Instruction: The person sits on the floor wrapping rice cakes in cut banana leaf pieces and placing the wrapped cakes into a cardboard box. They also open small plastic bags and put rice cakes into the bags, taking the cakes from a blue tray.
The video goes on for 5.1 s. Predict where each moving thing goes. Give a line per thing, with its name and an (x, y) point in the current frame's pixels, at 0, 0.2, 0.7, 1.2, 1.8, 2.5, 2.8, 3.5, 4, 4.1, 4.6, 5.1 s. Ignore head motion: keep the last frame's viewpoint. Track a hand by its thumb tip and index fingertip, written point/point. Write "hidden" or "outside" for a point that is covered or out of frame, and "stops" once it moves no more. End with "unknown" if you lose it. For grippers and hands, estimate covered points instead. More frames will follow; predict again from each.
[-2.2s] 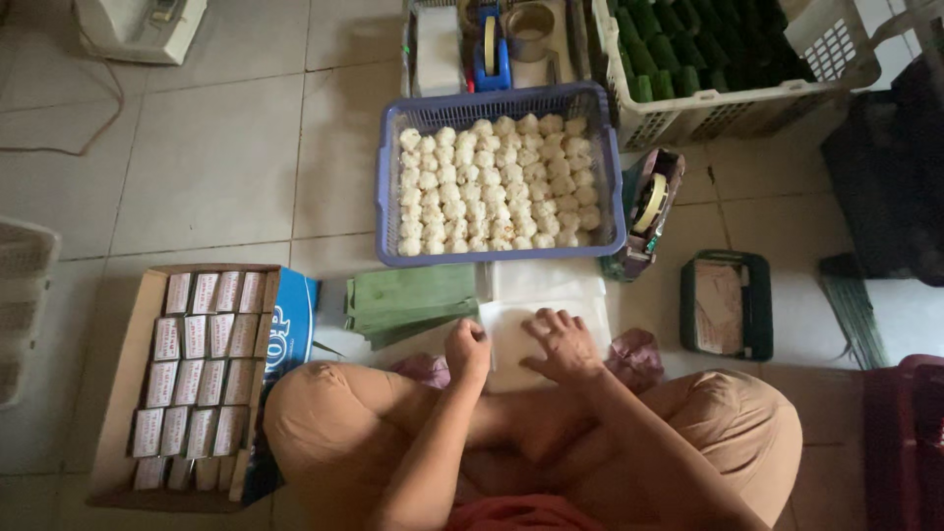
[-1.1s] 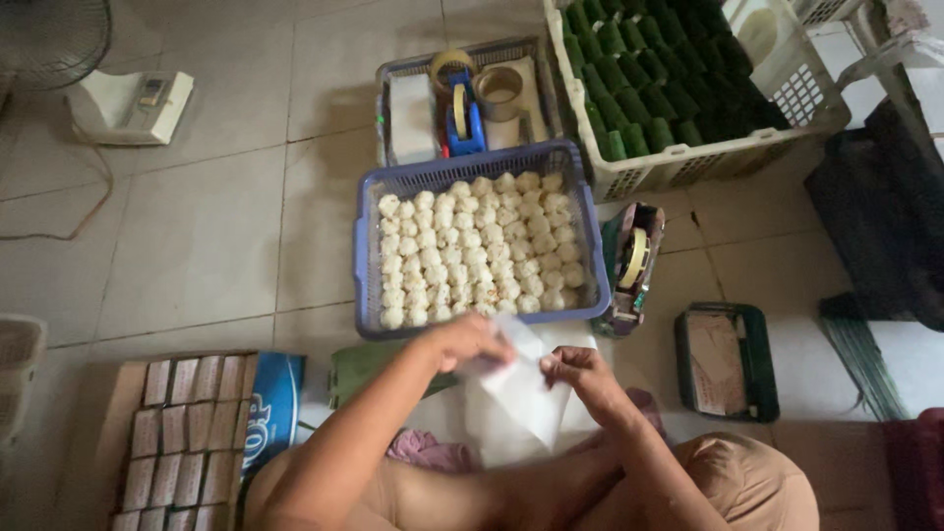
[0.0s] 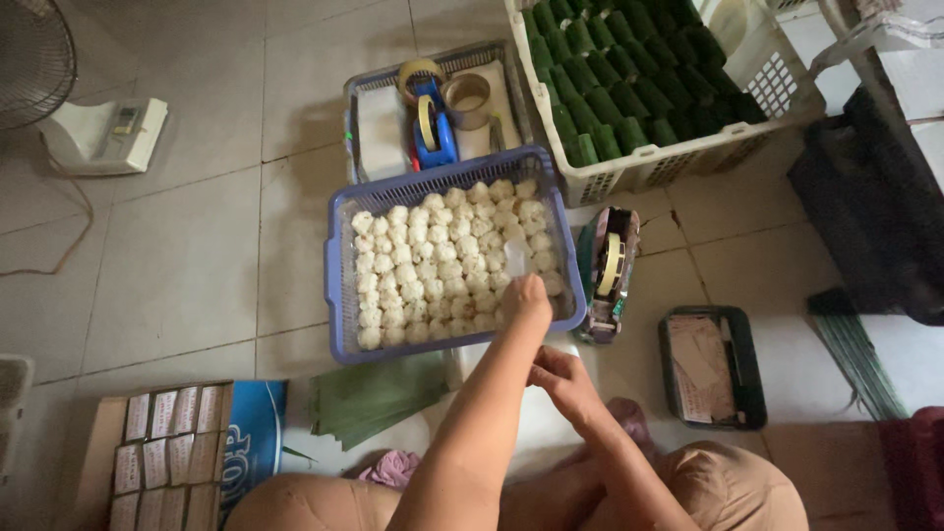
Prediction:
translucent plastic sheet: (518, 260) (501, 272) (532, 314) (515, 329) (469, 343) (471, 350) (483, 378) (521, 395) (463, 391) (449, 404) hidden hidden
white rice cake: (535, 302) (529, 304) (560, 337) (476, 363) (453, 362) (459, 366) (478, 382) (527, 397) (467, 398) (454, 410) hidden hidden
cut banana leaf piece: (378, 389) (378, 389) (378, 389) (378, 389) (378, 389) (378, 389) (378, 389) (387, 371) (335, 473) (328, 494) (437, 427) (408, 454)
left hand: (532, 287)/(534, 292) (533, 302)/(520, 294) (529, 331)/(530, 321) (442, 342)/(479, 311) (467, 360)/(421, 321) (486, 364)/(477, 337) (489, 367)/(475, 355) (367, 350)/(356, 350) (381, 365)/(416, 380) (400, 364)/(445, 374) (479, 360)/(478, 354) (475, 399)/(478, 347)
right hand: (525, 368)/(519, 362) (524, 356)/(520, 358) (549, 346)/(565, 310) (473, 378)/(494, 351) (498, 362)/(517, 332) (490, 390)/(503, 350) (492, 401)/(507, 364) (529, 405)/(535, 377) (476, 400)/(473, 373) (466, 409)/(465, 385) (483, 406)/(484, 384) (486, 411)/(496, 368)

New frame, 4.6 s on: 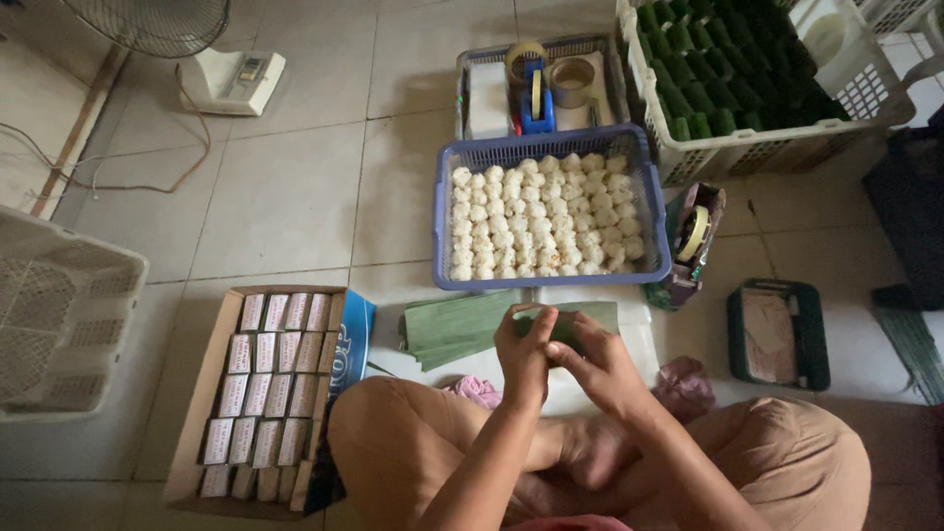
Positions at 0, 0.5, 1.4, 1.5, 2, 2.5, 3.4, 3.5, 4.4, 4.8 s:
cut banana leaf piece: (563, 324) (577, 313) (599, 334) (604, 335) (603, 319) (600, 311) (580, 323) (582, 323) (601, 344) (580, 346)
clear plastic wrapper: (577, 302) (577, 302) (577, 302) (573, 303) (570, 310) (512, 309) (599, 324) (605, 323) (646, 335) (606, 345)
left hand: (552, 311)/(546, 309) (560, 333)/(562, 292) (532, 313)/(528, 310) (533, 307)/(525, 306) (531, 315)/(528, 321) (466, 316)/(462, 315) (572, 330)/(560, 302) (571, 329)/(560, 303) (577, 341)/(564, 314) (573, 344)/(549, 310)
right hand: (555, 349)/(555, 332) (565, 347)/(578, 310) (593, 340)/(604, 325) (597, 345)/(607, 332) (599, 328)/(609, 308) (597, 310)/(606, 293) (584, 336)/(589, 321) (587, 337)/(587, 325) (737, 329)/(746, 330) (736, 314)/(748, 321)

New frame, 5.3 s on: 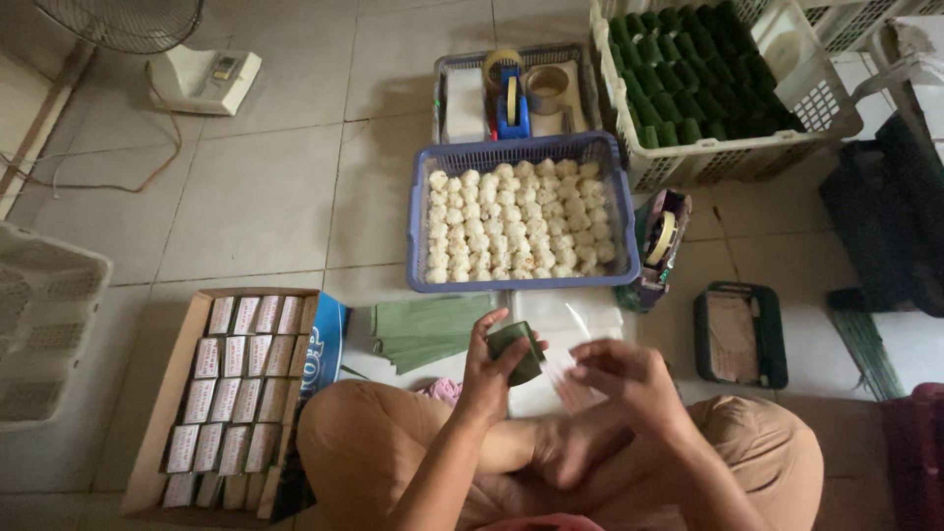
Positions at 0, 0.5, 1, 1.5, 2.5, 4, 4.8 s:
cut banana leaf piece: (515, 351) (494, 348) (523, 334) (575, 337) (549, 326) (127, 528) hidden
clear plastic wrapper: (518, 351) (506, 345) (525, 342) (559, 360) (554, 332) hidden hidden
printed paper label: (568, 381) (501, 353) (520, 321) (525, 319) (536, 314) hidden hidden
left hand: (524, 344)/(504, 314) (518, 343)/(500, 314) (520, 351)/(511, 316) (540, 347)/(541, 343) (543, 355)/(543, 345) (273, 499)/(257, 494) (266, 424)/(228, 412)
right hand: (588, 367)/(584, 352) (536, 347)/(533, 334) (540, 369)/(538, 330) (657, 286)/(661, 286) (566, 341)/(564, 343) (487, 351)/(478, 319) (517, 371)/(510, 345)

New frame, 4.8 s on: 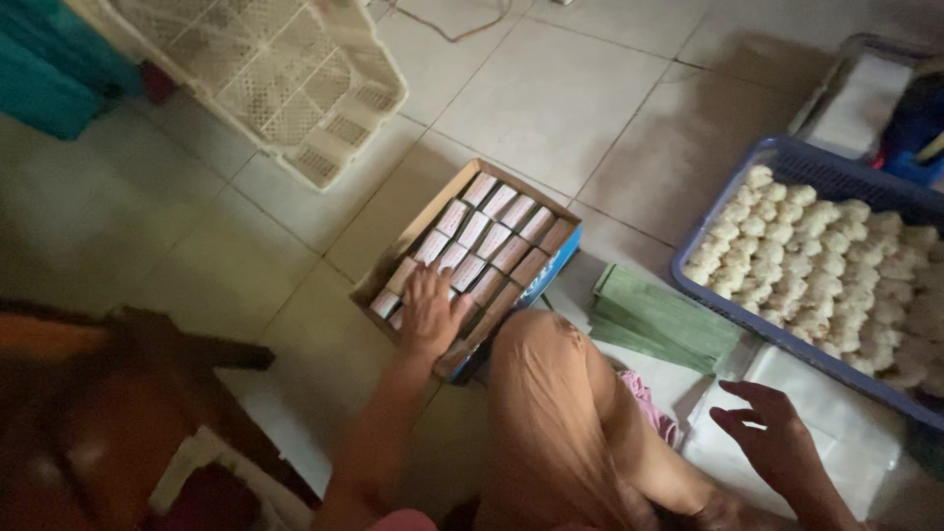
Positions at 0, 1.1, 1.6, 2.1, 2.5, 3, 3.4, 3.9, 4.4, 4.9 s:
translucent plastic sheet: hidden (733, 443) (664, 401) (845, 329) (779, 329) (798, 335) (842, 333) (858, 395) (833, 378) (792, 501)
white rice cake: hidden hidden hidden hidden hidden (796, 356) (820, 355) (838, 410) (763, 408) (740, 461)
left hand: (467, 298)/(448, 270) (676, 398)/(668, 391) (675, 389)/(666, 385) (825, 327)/(816, 333) (810, 343)/(799, 347) (802, 355)/(785, 344) (843, 359)/(825, 352) (827, 375)/(852, 382) (774, 359)/(772, 316) (764, 467)/(795, 444)
right hand: (717, 416)/(726, 387) (781, 451)/(787, 443) (767, 441)/(772, 432) (762, 436)/(766, 427) (751, 436)/(756, 426) (760, 430)/(763, 422) (789, 428)/(788, 419) (834, 428)/(868, 408) (754, 415)/(782, 394) (760, 431)/(756, 411)

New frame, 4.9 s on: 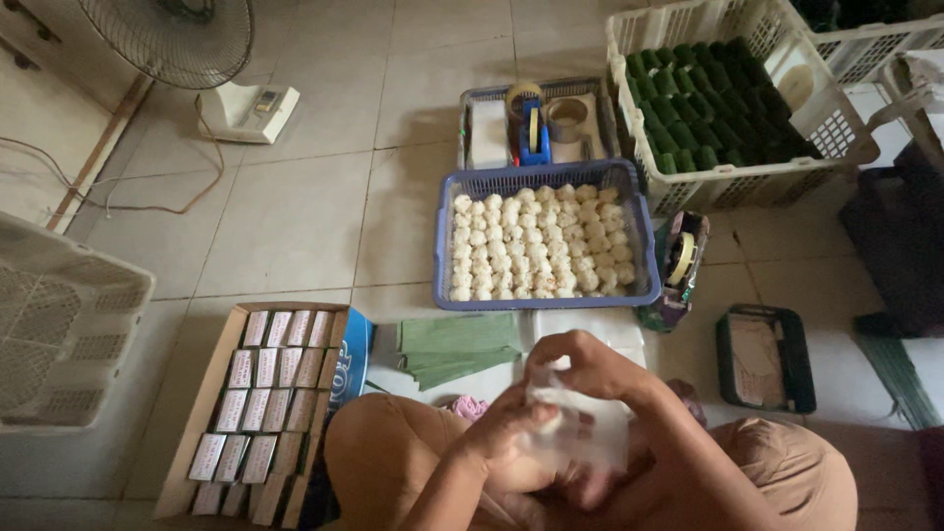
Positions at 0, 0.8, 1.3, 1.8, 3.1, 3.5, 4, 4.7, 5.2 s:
translucent plastic sheet: (572, 422) (531, 335) (525, 371) (530, 394) hidden hidden hidden hidden hidden
white rice cake: (540, 417) (526, 358) (537, 380) (543, 397) hidden hidden hidden hidden hidden
cut banana leaf piece: (457, 335) (457, 335) (457, 335) (463, 344) (542, 362) (546, 348) (545, 358) (598, 350) (591, 342)
clear plastic wrapper: hidden hidden hidden (580, 326) (580, 326) (580, 326) (580, 326) (580, 326) (548, 331)
left hand: (548, 411)/(567, 377) (535, 368)/(540, 348) (542, 371)/(531, 360) (424, 346)/(407, 327) (545, 353)/(531, 341) (553, 371)/(531, 331) (546, 367)/(523, 331) (508, 331)/(492, 326) (511, 345)/(508, 347)
right hand: (544, 384)/(534, 372) (532, 380)/(540, 354) (536, 398)/(557, 356) (555, 395)/(540, 388) (562, 388)/(555, 369) (555, 372)/(569, 342) (558, 373)/(565, 359) (603, 358)/(618, 346) (593, 349)/(605, 328)

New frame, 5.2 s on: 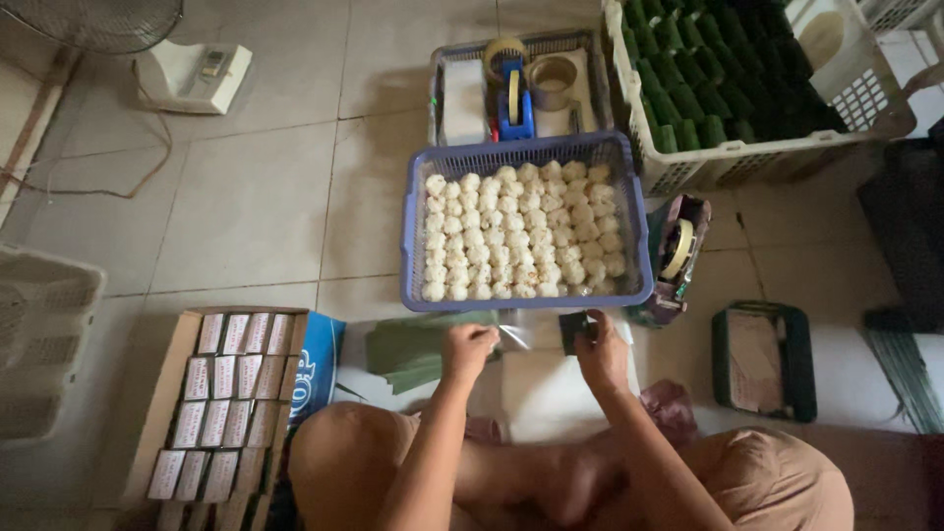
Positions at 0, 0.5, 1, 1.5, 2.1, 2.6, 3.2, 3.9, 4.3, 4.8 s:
cut banana leaf piece: (577, 332) (521, 361) (513, 364) (518, 382) (535, 391) (530, 393) (535, 393) (534, 384) (511, 371) (494, 358)
clear plastic wrapper: (527, 330) (496, 391) (498, 406) (535, 401) (566, 409) (543, 420) (534, 423) (566, 406) (502, 401) (466, 384)
printed paper label: hidden hidden hidden hidden hidden hidden hidden (760, 321) (554, 391) (507, 354)
left hand: (495, 330)/(491, 332) (483, 361)/(493, 347) (528, 373)/(519, 338) (529, 375)/(517, 350) (546, 389)/(543, 367) (543, 392)/(538, 367) (551, 388)/(541, 358) (551, 377)/(542, 354) (531, 372)/(516, 335) (519, 359)/(499, 323)
right hand: (581, 333)/(593, 311) (541, 365)/(549, 351) (549, 366)/(543, 357) (591, 364)/(590, 358) (727, 346)/(746, 338) (738, 338)/(755, 332) (728, 334)/(749, 339) (761, 316)/(766, 317) (573, 396)/(569, 379) (532, 358)/(528, 341)

